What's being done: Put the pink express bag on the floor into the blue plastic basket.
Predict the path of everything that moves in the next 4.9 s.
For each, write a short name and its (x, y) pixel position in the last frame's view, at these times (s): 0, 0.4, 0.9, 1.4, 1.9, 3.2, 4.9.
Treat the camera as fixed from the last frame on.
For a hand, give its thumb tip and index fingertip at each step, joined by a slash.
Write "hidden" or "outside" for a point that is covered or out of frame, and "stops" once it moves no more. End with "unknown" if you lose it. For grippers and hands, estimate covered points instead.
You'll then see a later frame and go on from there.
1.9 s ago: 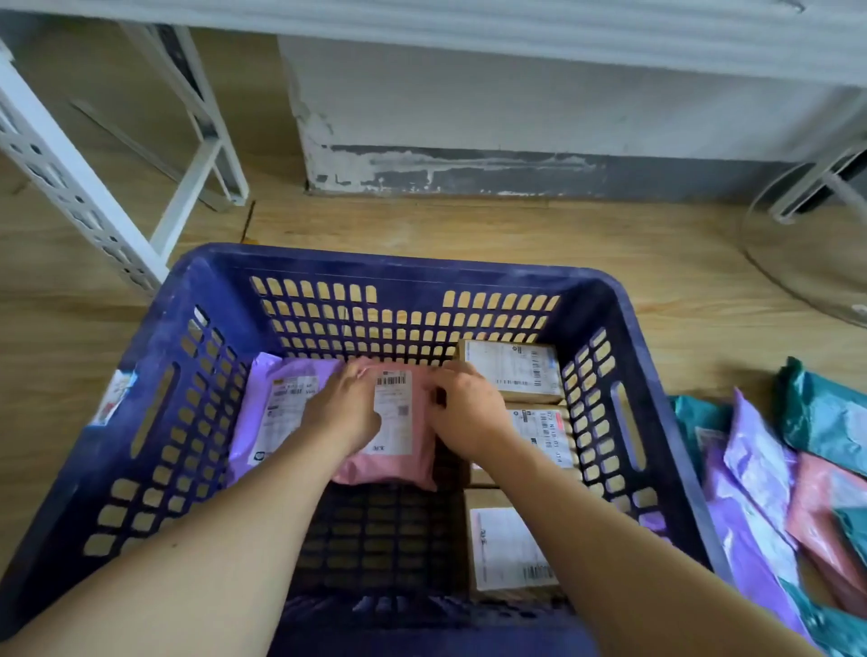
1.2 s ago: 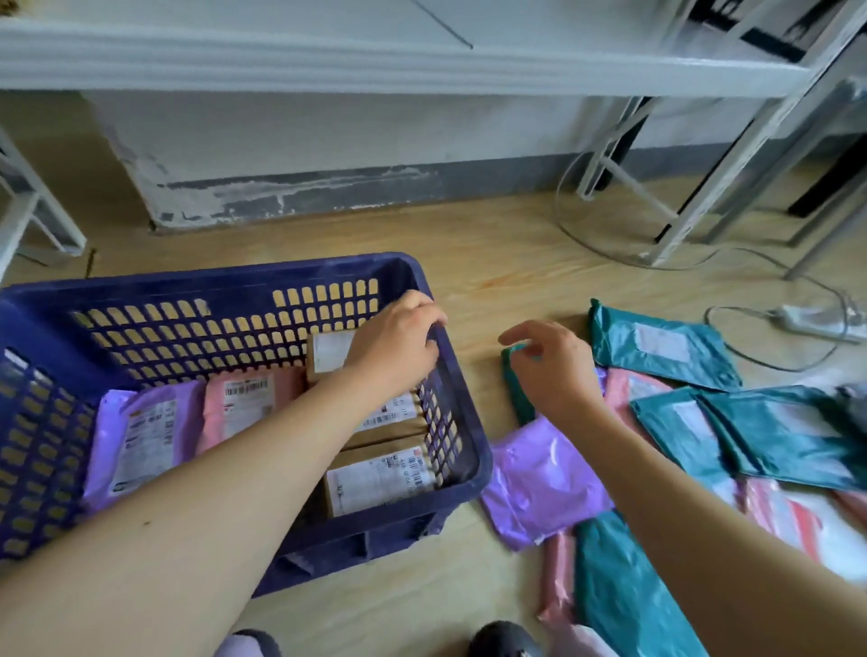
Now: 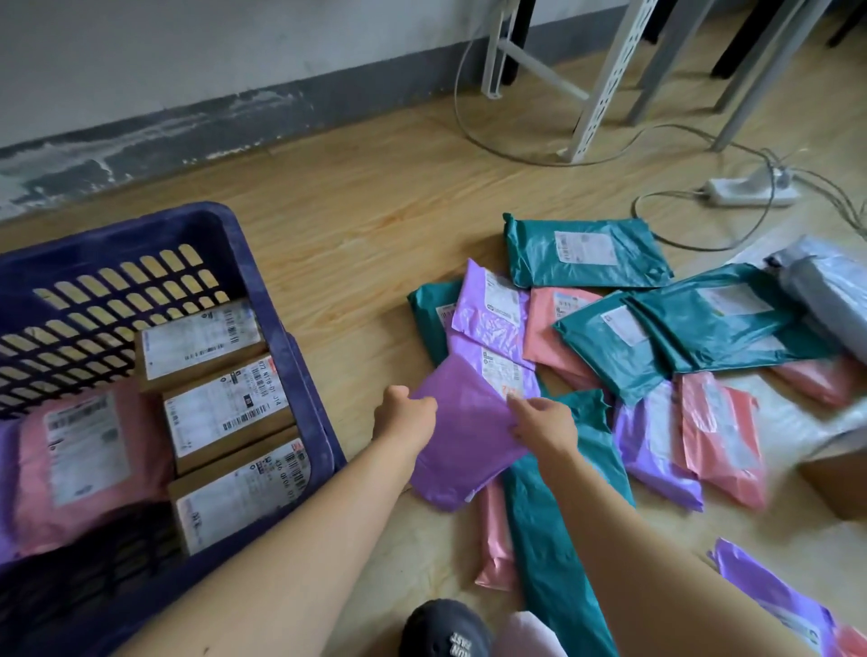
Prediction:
purple express bag: (463, 432) (473, 426) (450, 443) (432, 348) (398, 313) (369, 277) hidden
purple express bag: (490, 310) (490, 310) (490, 310) (490, 310) (489, 306) (468, 268) (56, 546)
left hand: (426, 400)/(406, 388) (435, 416)/(439, 422) (402, 426)/(420, 393) (407, 343)/(416, 306) (370, 296)/(381, 275) (343, 271)/(363, 229) unknown
right hand: (507, 400)/(505, 413) (522, 395)/(524, 380) (544, 433)/(527, 425) (511, 397)/(502, 374) (453, 345)/(479, 309) (523, 292)/(513, 282) (112, 527)/(89, 548)

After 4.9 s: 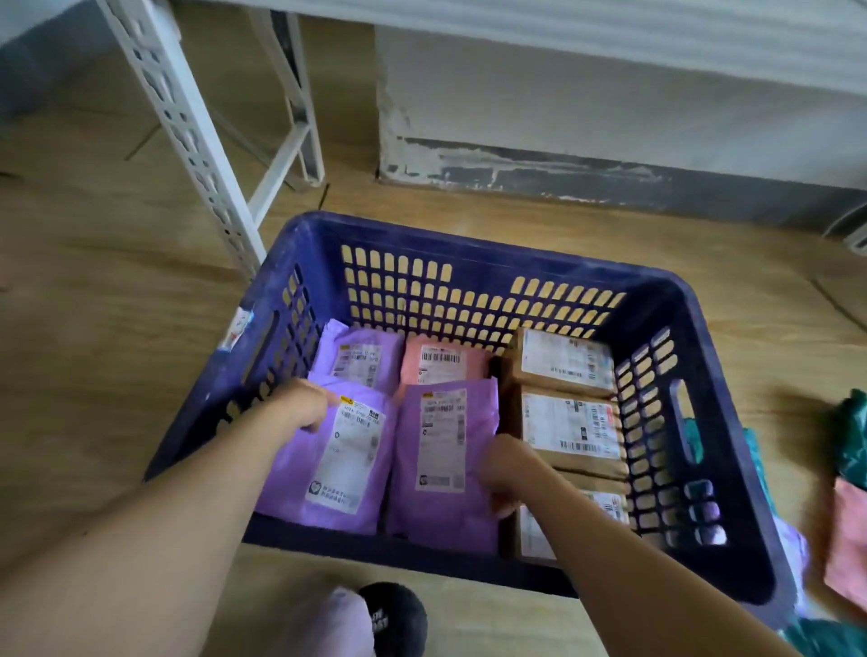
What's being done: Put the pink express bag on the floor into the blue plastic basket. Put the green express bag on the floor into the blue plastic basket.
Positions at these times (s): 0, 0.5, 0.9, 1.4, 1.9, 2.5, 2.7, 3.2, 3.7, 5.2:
green express bag: (826, 639) (826, 639) (826, 639) (826, 639) (826, 639) (826, 639) (826, 639) (826, 639) outside hidden
right hand: (483, 473)/(482, 484) (475, 468)/(488, 475) (471, 446)/(493, 430) (443, 488)/(412, 453) (441, 473)/(423, 456) (605, 418)/(582, 406) (711, 465)/(693, 452) outside outside outside

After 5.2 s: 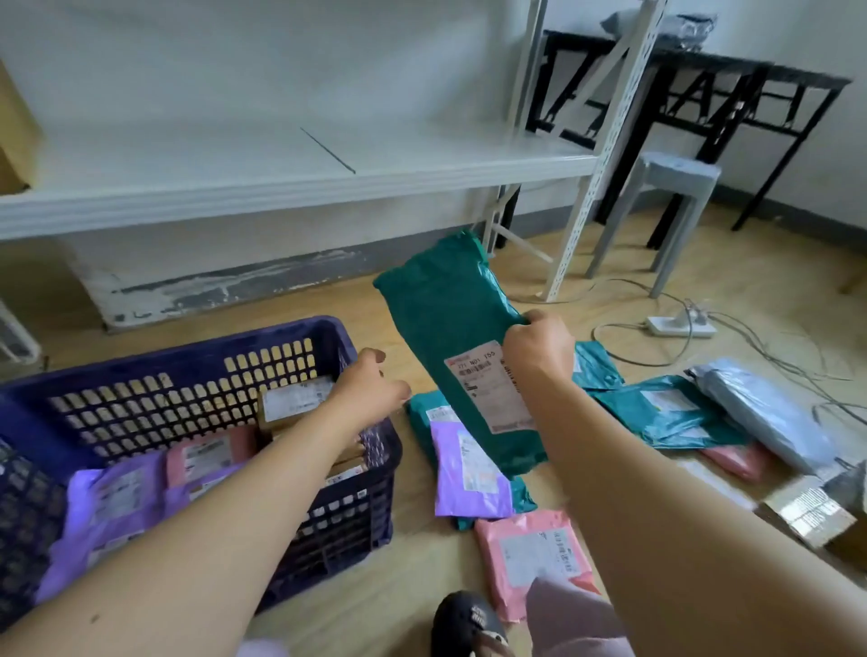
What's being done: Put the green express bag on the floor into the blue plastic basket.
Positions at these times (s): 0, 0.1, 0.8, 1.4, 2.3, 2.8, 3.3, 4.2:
green express bag: (463, 350) (425, 339) (314, 320) (105, 390) (154, 458) (155, 467) (158, 473) (166, 475)
left hand: (408, 383)/(383, 350) (388, 379)/(365, 354) (287, 344)/(270, 332) (70, 417)/(79, 428) (127, 475)/(135, 486) (144, 487)/(120, 529) (168, 489)/(144, 450) (174, 495)/(152, 457)
right hand: (525, 340)/(508, 332) (496, 343)/(477, 337) (369, 318)/(355, 285) (252, 390)/(269, 343) (203, 473)/(186, 450) (220, 463)/(215, 438) (202, 472)/(197, 439) (195, 488)/(202, 440)

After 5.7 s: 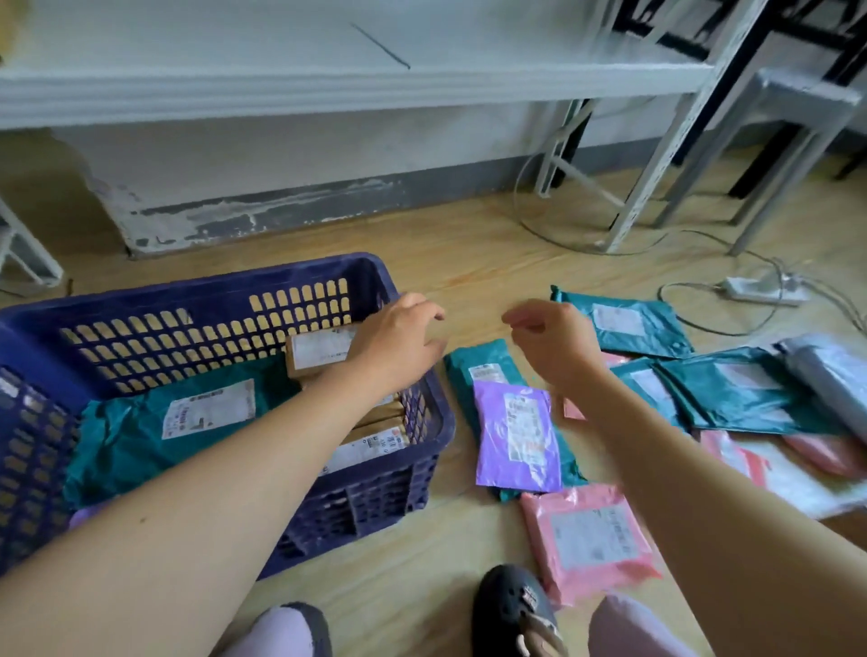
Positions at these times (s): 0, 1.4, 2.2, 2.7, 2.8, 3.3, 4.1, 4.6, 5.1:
purple express bag with red writing: (516, 435) (542, 432) (656, 503) (639, 513) (639, 510) (639, 475) (490, 340) (235, 338) (67, 416)
purple express bag: hidden outside outside outside (771, 655) (690, 545) (643, 403) (424, 356) (258, 376)
left hand: (447, 332)/(445, 307) (542, 442)/(535, 442) (623, 472)/(631, 466) (604, 486)/(603, 481) (603, 485)/(602, 480) (589, 451)/(603, 452) (418, 306)/(430, 294) (176, 322)/(190, 304) (30, 399)/(43, 412)
right hand: (523, 330)/(501, 319) (612, 507)/(597, 493) (704, 571)/(692, 550) (698, 640)/(706, 652) (706, 634)/(711, 640) (762, 590)/(747, 572) (695, 380)/(690, 357) (479, 315)/(463, 290) (312, 350)/(279, 323)

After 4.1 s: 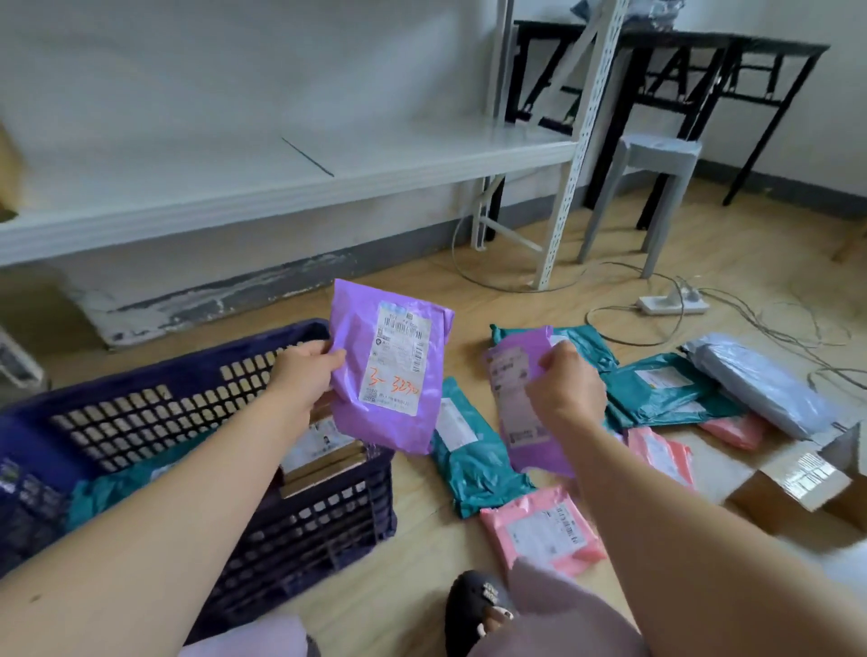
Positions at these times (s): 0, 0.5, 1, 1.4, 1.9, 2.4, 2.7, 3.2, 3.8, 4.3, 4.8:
purple express bag with red writing: (389, 366) (215, 390) (91, 474) (95, 543) (116, 568) (118, 574) (121, 569) (125, 544) stops
purple express bag: (526, 400) (362, 386) (247, 424) (208, 500) (222, 522) (229, 533) (230, 531) (232, 535) (220, 505) stops
left hand: (341, 350)/(351, 341) (161, 388)/(171, 374) (38, 471)/(51, 478) (54, 534)/(53, 556) (61, 589)/(49, 583) (157, 580)/(154, 526) (158, 572)/(163, 526) (159, 560)/(177, 504) (206, 431)/(212, 423) (359, 354)/(367, 347) (433, 389)/(443, 380)
right hand: (549, 375)/(548, 360) (389, 351)/(377, 335) (271, 399)/(243, 382) (234, 468)/(204, 458) (225, 484)/(223, 463) (238, 514)/(215, 495) (227, 536)/(186, 520) (215, 554)/(195, 517) (258, 407)/(247, 402) (433, 375)/(420, 366) (480, 412)/(473, 404)

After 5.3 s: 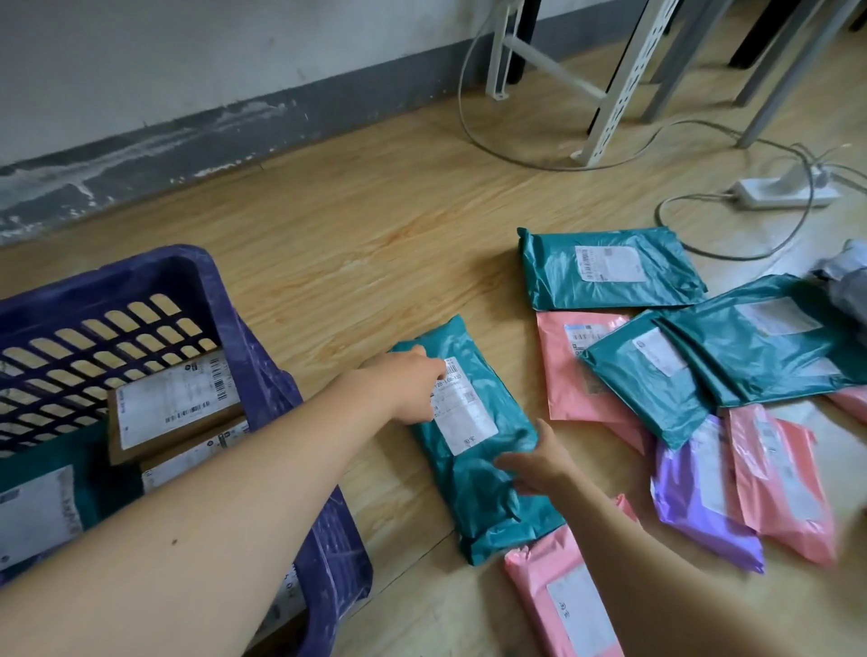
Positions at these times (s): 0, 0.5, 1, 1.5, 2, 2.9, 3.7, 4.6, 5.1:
green express bag: (474, 440) (456, 444) (492, 434) (346, 512) hidden hidden outside outside outside
left hand: (428, 402)/(443, 370) (424, 409)/(437, 382) (420, 395)/(432, 356) (233, 408)/(182, 255) unknown
right hand: (496, 465)/(531, 418) (489, 453)/(483, 440) (553, 421)/(521, 403) (554, 335)/(493, 321) (113, 503)/outside outside (0, 510)/outside (14, 528)/outside (62, 536)/(20, 488)

